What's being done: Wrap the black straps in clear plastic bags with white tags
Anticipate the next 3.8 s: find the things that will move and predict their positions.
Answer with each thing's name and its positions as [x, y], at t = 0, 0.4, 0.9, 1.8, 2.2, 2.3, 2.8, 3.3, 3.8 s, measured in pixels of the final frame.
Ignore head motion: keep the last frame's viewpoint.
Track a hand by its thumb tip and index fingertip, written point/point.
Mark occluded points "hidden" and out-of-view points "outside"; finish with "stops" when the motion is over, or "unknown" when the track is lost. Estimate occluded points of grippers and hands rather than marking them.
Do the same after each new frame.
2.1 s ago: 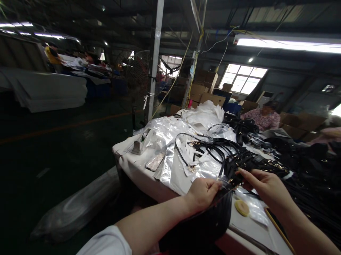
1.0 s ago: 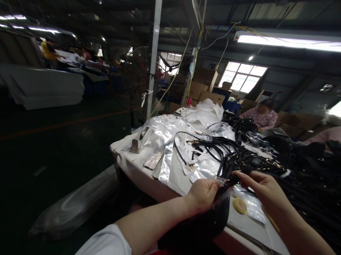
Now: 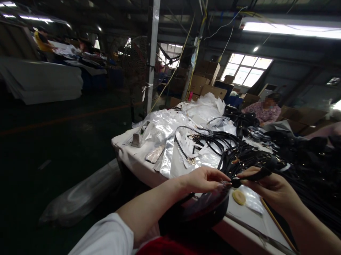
black strap with gold clasps: [237, 182] [238, 186] [238, 175] [266, 144] [267, 144] [267, 144] [258, 150] [266, 142] [266, 145]
long clear plastic bag: [208, 197] [207, 199] [211, 195] [219, 183] [222, 187] [222, 186] [218, 189] [228, 181] [231, 180]
left hand: [226, 188]/[231, 183] [223, 183]/[230, 182] [229, 173]/[232, 175] [267, 138]/[264, 134] [269, 143]/[259, 158] [269, 142]/[258, 157] [258, 139]/[257, 158] [281, 134]/[273, 131] [285, 138]/[282, 140]
right hand: [242, 182]/[238, 178] [242, 181]/[238, 179] [243, 170]/[246, 176] [271, 145]/[262, 140] [314, 113]/[280, 121] [305, 113]/[278, 120] [295, 110]/[267, 117] [312, 89]/[277, 110] [289, 99]/[275, 122]

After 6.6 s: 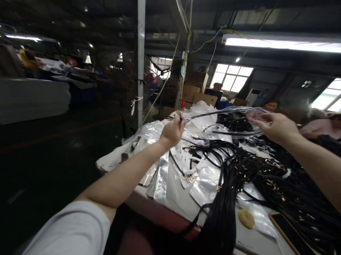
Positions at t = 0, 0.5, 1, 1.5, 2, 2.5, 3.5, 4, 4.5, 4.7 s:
black strap with gold clasps: [221, 112] [211, 142] stops
long clear plastic bag: [229, 110] [216, 143] stops
long clear plastic bag: hidden hidden hidden hidden [205, 184] outside [210, 249] [195, 242] [208, 246] [208, 252]
left hand: [184, 126]/[184, 124] [195, 243]/[200, 236] outside outside [188, 247]/[189, 249] [201, 216]/[201, 225] outside [199, 220]/[199, 226] [211, 244]/[208, 254] outside
right hand: [254, 122]/[259, 120] [248, 230]/[246, 216] [218, 199]/[217, 192] [206, 183]/[208, 175] [207, 174]/[205, 176] outside [217, 214]/[209, 206] [216, 229]/[214, 214] [221, 238]/[215, 227] [211, 240]/[213, 248]

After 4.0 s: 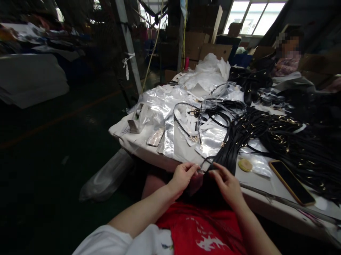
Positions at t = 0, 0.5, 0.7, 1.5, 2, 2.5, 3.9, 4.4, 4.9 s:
black strap with gold clasps: hidden hidden hidden hidden hidden hidden [259, 172] [245, 154] [248, 160]
long clear plastic bag: [197, 178] [208, 181] [207, 184] [204, 190] [203, 192] [205, 196] [213, 205] [204, 185] [193, 173]
left hand: [201, 165]/[202, 170] [211, 180]/[208, 185] [211, 186]/[208, 188] [208, 192]/[205, 194] [207, 194]/[205, 195] [213, 195]/[207, 199] [218, 215]/[217, 219] [207, 187]/[205, 190] [195, 176]/[195, 180]
right hand: [216, 171]/[216, 162] [219, 176]/[215, 170] [211, 177]/[212, 182] [207, 182]/[207, 185] [206, 184]/[204, 184] [205, 185]/[209, 190] [250, 174]/[239, 173] [220, 160]/[214, 162] [258, 153]/[246, 154]

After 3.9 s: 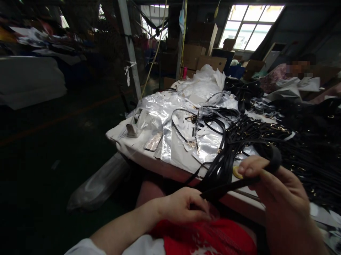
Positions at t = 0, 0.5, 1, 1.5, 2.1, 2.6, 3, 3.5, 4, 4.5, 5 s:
black strap with gold clasps: [250, 177] [239, 160] [241, 166] [246, 168] [246, 169] [224, 171] [230, 171] [207, 177] [202, 175] [206, 163] [219, 160]
long clear plastic bag: [209, 211] [200, 191] [190, 180] [188, 181] [192, 196] [195, 191] [200, 184] [198, 186] [195, 185] [191, 182] [193, 185]
left hand: [213, 221]/[212, 226] [203, 193]/[201, 197] [192, 183]/[192, 186] [190, 183]/[189, 186] [197, 189]/[199, 200] [201, 181]/[203, 190] [203, 178]/[209, 187] [200, 172]/[202, 185] [195, 170]/[201, 176] [191, 168]/[194, 180] [193, 176]/[194, 188]
right hand: [243, 179]/[233, 178] [215, 166]/[210, 168] [250, 160]/[239, 161] [262, 160]/[250, 162] [263, 157]/[254, 160] [218, 168]/[211, 173] [216, 178]/[210, 174] [212, 165]/[203, 164] [202, 163]/[197, 163] [207, 156]/[200, 153] [231, 134]/[227, 135]

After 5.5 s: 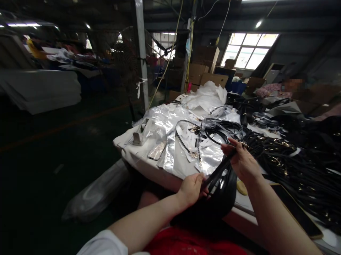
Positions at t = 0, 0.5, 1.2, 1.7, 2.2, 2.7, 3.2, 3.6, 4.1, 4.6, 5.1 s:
black strap with gold clasps: [220, 169] [210, 180] [228, 154] [235, 151] [250, 157] [249, 164] [241, 154] [238, 151] [248, 141] [251, 121] [245, 127]
long clear plastic bag: [204, 190] [201, 191] [216, 177] [212, 184] [212, 186] [215, 195] [210, 192] [211, 189] [210, 183] [213, 168] [219, 155]
left hand: [203, 171]/[207, 183] [199, 177]/[201, 190] [219, 152]/[226, 163] [229, 151]/[233, 165] [248, 189]/[247, 171] [251, 201]/[251, 193] [241, 154]/[245, 169] [235, 144]/[235, 161] [238, 140]/[247, 153] [255, 107]/[258, 129] [278, 79]/[278, 105]
right hand: [236, 144]/[228, 140] [217, 167]/[214, 166] [229, 145]/[226, 139] [247, 131]/[231, 134] [287, 130]/[259, 129] [266, 142]/[243, 142] [245, 146]/[229, 140] [245, 136]/[228, 137] [275, 116]/[257, 118] [303, 73]/[278, 84] [319, 46]/[305, 63]

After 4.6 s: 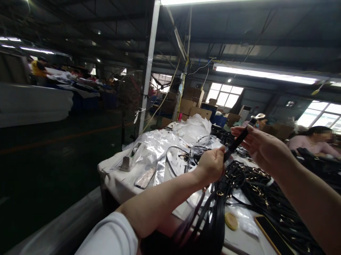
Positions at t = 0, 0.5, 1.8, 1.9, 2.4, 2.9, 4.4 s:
black strap with gold clasps: [230, 151] [226, 156] [198, 151] [197, 132] [198, 145] stops
long clear plastic bag: [202, 198] [207, 183] [216, 139] [210, 121] [204, 138] stops
left hand: [225, 143]/[230, 158] [232, 129]/[237, 143] [143, 116]/[149, 124] [160, 124]/[162, 130] [177, 212]/[181, 208] [181, 227]/[183, 229] [186, 201]/[189, 212]
right hand: [244, 127]/[235, 130] [243, 119]/[241, 124] [241, 123]/[239, 123] [243, 119]/[242, 118] [238, 210]/[237, 209] [230, 204]/[228, 200] [168, 254]/outside

